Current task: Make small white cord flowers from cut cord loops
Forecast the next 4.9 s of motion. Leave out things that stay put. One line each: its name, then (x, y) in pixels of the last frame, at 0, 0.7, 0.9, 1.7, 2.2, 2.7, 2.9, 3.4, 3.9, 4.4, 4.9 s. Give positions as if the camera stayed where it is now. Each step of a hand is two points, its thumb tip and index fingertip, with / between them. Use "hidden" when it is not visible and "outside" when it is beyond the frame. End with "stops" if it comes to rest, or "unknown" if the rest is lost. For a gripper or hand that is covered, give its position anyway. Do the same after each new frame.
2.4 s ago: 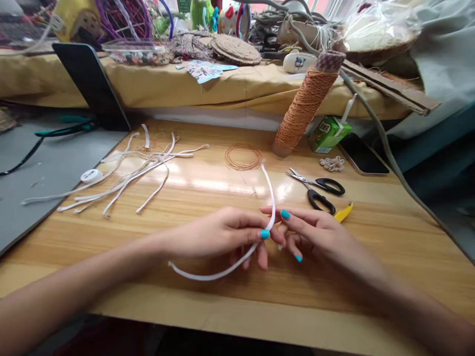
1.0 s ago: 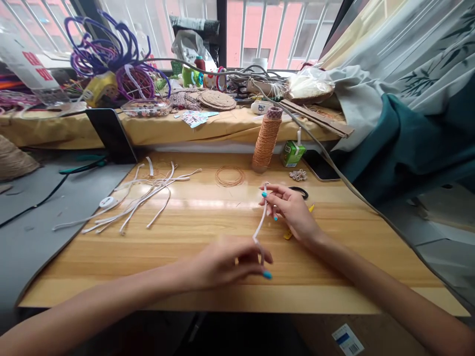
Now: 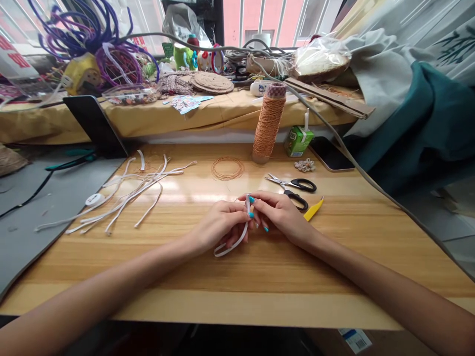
white cord piece: (232, 247) (261, 251) (267, 250) (273, 246) (269, 244) (266, 238) (267, 238) (259, 231) (244, 210) (236, 197) (234, 193)
left hand: (251, 216)/(251, 226) (244, 202)/(245, 203) (243, 201)/(243, 207) (245, 204)/(243, 213) (242, 203)/(243, 213) (243, 202)/(243, 210) (243, 201)/(243, 210) (241, 196)/(240, 205) (227, 183)/(227, 192) (218, 176)/(218, 184) (213, 175)/(212, 181)
right hand: (249, 200)/(237, 201) (247, 208)/(252, 222) (246, 207)/(253, 223) (248, 203)/(257, 221) (245, 206)/(249, 221) (244, 207)/(249, 220) (244, 206)/(250, 220) (242, 209)/(248, 223) (240, 219)/(250, 232) (240, 221)/(246, 233) (243, 218)/(242, 218)

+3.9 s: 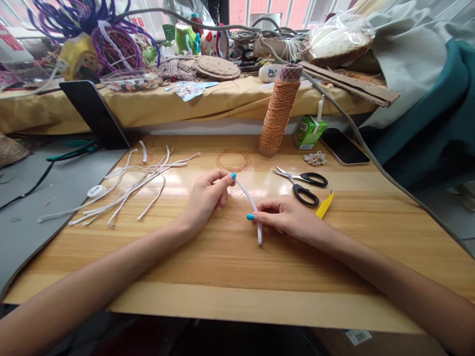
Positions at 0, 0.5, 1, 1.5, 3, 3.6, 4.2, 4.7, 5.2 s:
white cord piece: (252, 205) (243, 191) (241, 186) (240, 186) (256, 192) (254, 214) (263, 226) (266, 229) (268, 234)
short thin copper wire: hidden hidden hidden (249, 210) hidden hidden hidden (244, 194) (243, 195)
left hand: (234, 176)/(234, 186) (224, 168)/(224, 177) (219, 167)/(218, 174) (217, 165)/(217, 173) (248, 196)/(251, 194) (249, 202)/(262, 188) (253, 217)/(265, 208) (253, 225)/(263, 223) (251, 227)/(267, 229)
right hand: (249, 215)/(259, 228) (248, 216)/(254, 228) (251, 214)/(250, 213) (251, 214)/(249, 215) (261, 194)/(258, 191) (268, 184)/(260, 186) (258, 196)/(251, 200) (255, 202)/(245, 200) (257, 201)/(249, 201)

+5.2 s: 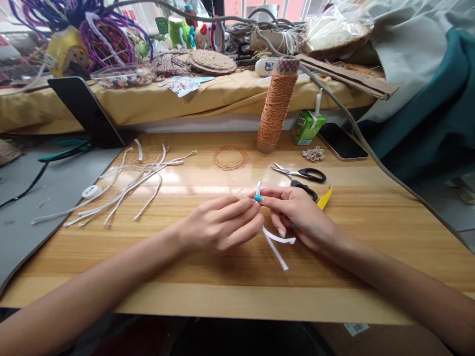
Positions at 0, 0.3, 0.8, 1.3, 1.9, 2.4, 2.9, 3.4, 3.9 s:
white cord piece: (266, 230) (263, 224) (260, 213) (260, 212) (259, 214) (258, 216) (256, 214) (250, 203) (248, 203)
left hand: (249, 224)/(265, 225) (253, 221)/(263, 219) (251, 204)/(254, 203) (253, 203)/(255, 201) (250, 193)/(251, 196) (249, 191)/(251, 196) (249, 191)/(247, 200) stops
right hand: (254, 198)/(246, 198) (255, 199)/(247, 201) (257, 194)/(248, 195) (256, 199)/(243, 202) (251, 207)/(245, 218) (251, 208)/(248, 223) (250, 202)/(246, 222) (246, 205)/(247, 224) (246, 208)/(249, 224)

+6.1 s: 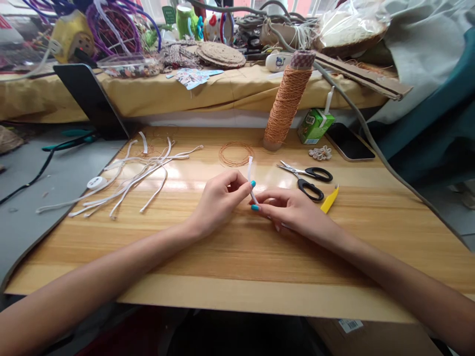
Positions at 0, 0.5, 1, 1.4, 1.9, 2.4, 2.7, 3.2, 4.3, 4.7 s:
white cord piece: (253, 197) (276, 185) (268, 186) (266, 188) (259, 188) (258, 188) (255, 189) (253, 190) (246, 186) (248, 188)
left hand: (252, 185)/(244, 197) (251, 197)/(264, 186) (255, 217)/(277, 216) (264, 194)/(262, 195) (265, 195)/(260, 195) (264, 194)/(264, 195) (266, 197)/(260, 201) (264, 199)/(256, 203) (260, 193)/(247, 198) (260, 196)/(247, 199)
right hand: (254, 206)/(252, 213) (273, 183)/(269, 183) (267, 194)/(261, 189) (264, 194)/(261, 197) (263, 199)/(264, 205) (261, 201)/(264, 210) (260, 205)/(259, 213) (254, 215)/(253, 227) (250, 217)/(254, 228) (250, 216)/(258, 230)

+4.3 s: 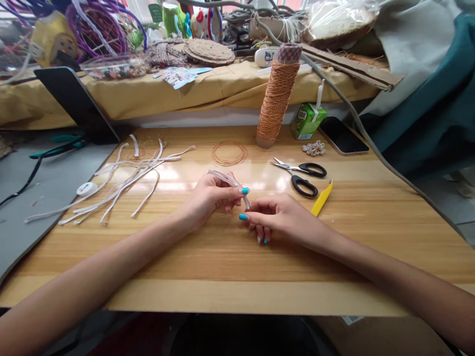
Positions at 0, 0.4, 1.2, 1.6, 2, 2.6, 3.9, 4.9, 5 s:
white cord piece: (237, 185) (239, 187) (240, 188) (240, 188) (241, 189) (244, 188) (255, 203) (249, 206) (249, 207)
left hand: (251, 192)/(239, 197) (252, 195)/(239, 199) (252, 195)/(241, 199) (252, 195)/(241, 200) (253, 196)/(243, 201) (236, 168)/(233, 161) (253, 192)/(247, 199) (249, 189)/(247, 191) (249, 188)/(247, 192)
right hand: (242, 216)/(247, 227) (243, 216)/(251, 230) (246, 214)/(254, 230) (246, 214)/(253, 229) (247, 213)/(255, 232) (250, 211)/(262, 227) (259, 191)/(264, 213) (251, 200)/(234, 208) (252, 201)/(235, 210)

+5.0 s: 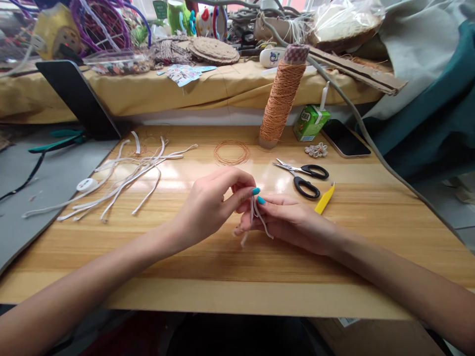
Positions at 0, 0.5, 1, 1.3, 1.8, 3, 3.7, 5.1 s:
white cord piece: (253, 208) (257, 208) (257, 201) (256, 193) (256, 204) (252, 199) (258, 192) (254, 195)
left hand: (253, 188)/(250, 192) (255, 193)/(256, 197) (253, 191)/(253, 194) (253, 195)/(262, 189) (246, 190)/(250, 198) (244, 192)/(243, 208) (247, 191)/(252, 195) (243, 190)/(251, 196)
right hand: (255, 201)/(239, 210) (251, 201)/(249, 218) (253, 205)/(250, 217) (257, 202)/(263, 219) (253, 207)/(256, 226) (257, 203)/(249, 199) (257, 195)/(252, 197) (259, 197)/(250, 202)

